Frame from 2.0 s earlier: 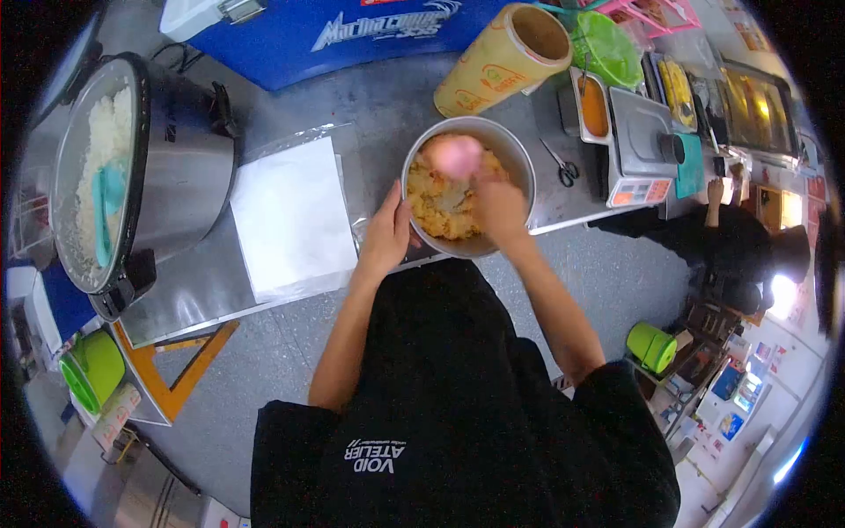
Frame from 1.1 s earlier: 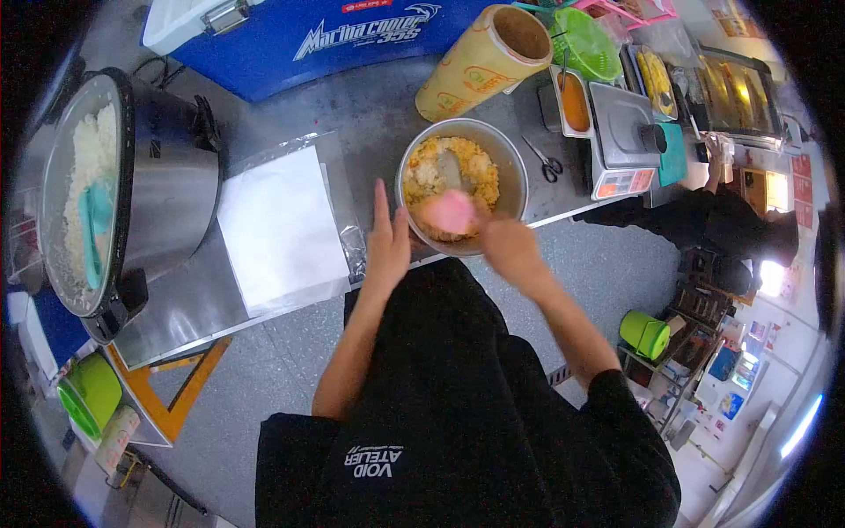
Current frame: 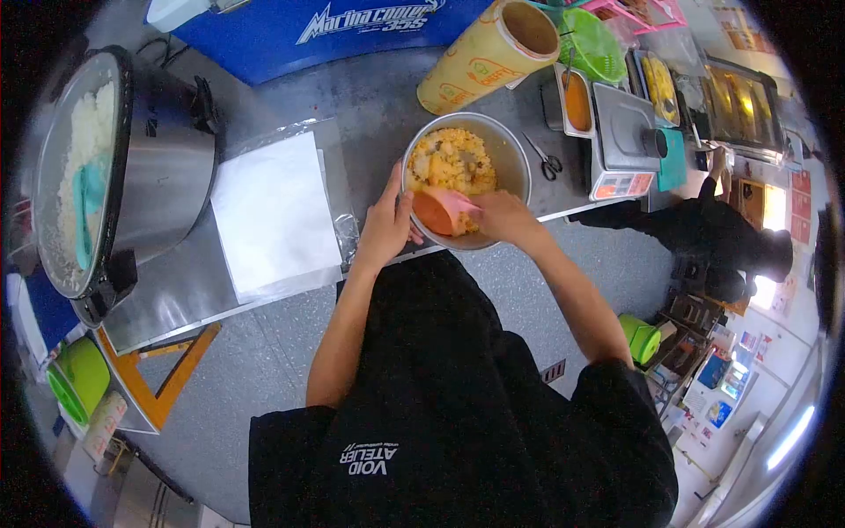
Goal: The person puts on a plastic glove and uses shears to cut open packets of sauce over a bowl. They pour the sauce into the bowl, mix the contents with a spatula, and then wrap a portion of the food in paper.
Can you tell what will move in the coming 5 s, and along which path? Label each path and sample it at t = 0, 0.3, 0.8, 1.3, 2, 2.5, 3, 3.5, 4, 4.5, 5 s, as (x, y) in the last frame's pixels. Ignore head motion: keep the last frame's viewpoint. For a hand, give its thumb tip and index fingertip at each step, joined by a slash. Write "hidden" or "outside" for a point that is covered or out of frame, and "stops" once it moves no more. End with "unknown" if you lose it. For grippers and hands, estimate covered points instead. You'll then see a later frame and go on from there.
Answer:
pink plastic scoop: (445, 210) (436, 165) (459, 178) (450, 204) (476, 198) (457, 209) (477, 206) (455, 208) (475, 211) (458, 192) (448, 190)
left hand: (411, 196)/(401, 167) (412, 188)/(403, 161) (406, 171)/(402, 156) (407, 156)/(407, 140) (408, 151)/(405, 141) (412, 152)/(411, 141) (415, 142)/(415, 131) (421, 126)/(422, 115) (421, 132)/(423, 122) (419, 139)/(417, 126) (398, 145)/(400, 134)
right hand: (480, 203)/(487, 201) (473, 189)/(473, 179) (489, 178)/(495, 177) (481, 209)/(487, 200) (496, 199)/(497, 189) (484, 205)/(483, 195) (496, 195)/(508, 191) (490, 198)/(483, 185) (503, 208)/(496, 192) (475, 202)/(476, 199) (479, 187)/(490, 189)

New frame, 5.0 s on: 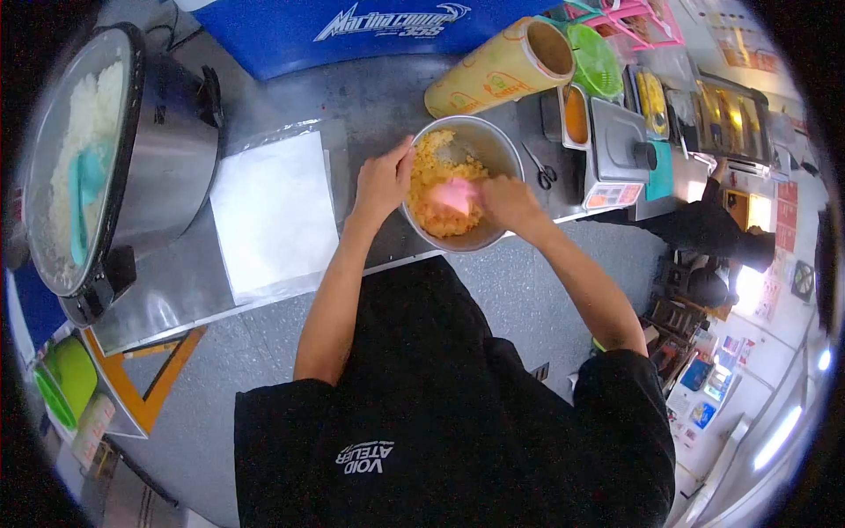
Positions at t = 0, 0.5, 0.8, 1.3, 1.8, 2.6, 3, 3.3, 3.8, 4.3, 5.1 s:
pink plastic scoop: (454, 197) (457, 218) (466, 152) (474, 186) (472, 216) (443, 212) (432, 214) (459, 191) (498, 178) (280, 206) (382, 201)
portion of orange seasoned rice: hidden hidden hidden hidden hidden (428, 223) (419, 226) (443, 199) (484, 170) (266, 198) (289, 233)
left hand: (412, 151)/(413, 140) (405, 154)/(405, 141) (396, 163)/(395, 150) (411, 163)/(405, 154) (405, 170)/(398, 157) (402, 168)/(394, 159) (406, 163)/(399, 157) (409, 164)/(401, 156) (301, 215)/(294, 205) (260, 269)/(246, 252) (227, 204)/(227, 190)
right hand: (485, 194)/(494, 197) (474, 214)/(479, 205) (481, 182)/(492, 151) (494, 202)/(488, 181) (509, 214)/(496, 204) (484, 210)/(481, 202) (470, 228)/(470, 225) (492, 196)/(506, 202) (541, 192)/(539, 214) (287, 232)/(300, 224) (368, 253)/(380, 241)

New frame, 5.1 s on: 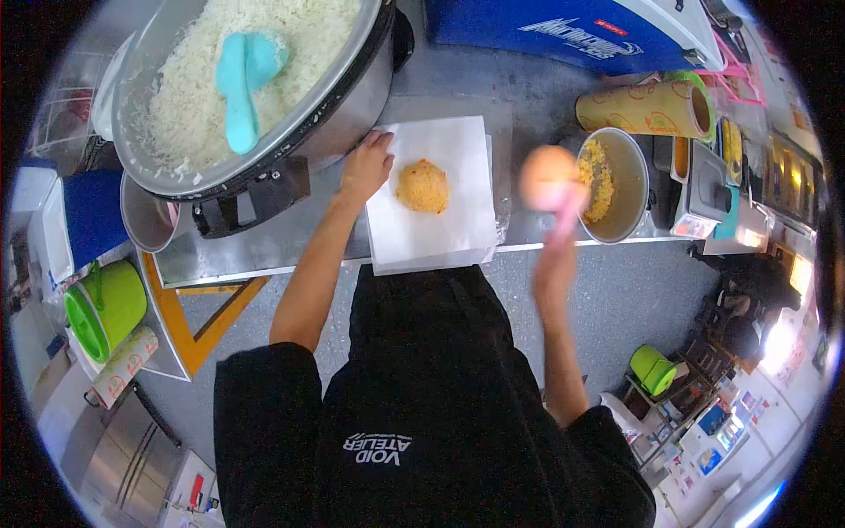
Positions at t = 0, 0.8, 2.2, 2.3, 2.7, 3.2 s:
pink plastic scoop: (554, 189) (594, 208) stops
left hand: (386, 151)/(389, 137) (390, 161)/(393, 154) (440, 219)/(436, 200) (442, 220)/(439, 205) (426, 181)/(419, 180) (432, 184)/(422, 183)
right hand: (549, 231)/(555, 223) (396, 140)/(390, 130) (495, 229)/(485, 222) (489, 214)/(483, 212) (494, 172)/(496, 180) (441, 184)/(444, 180)

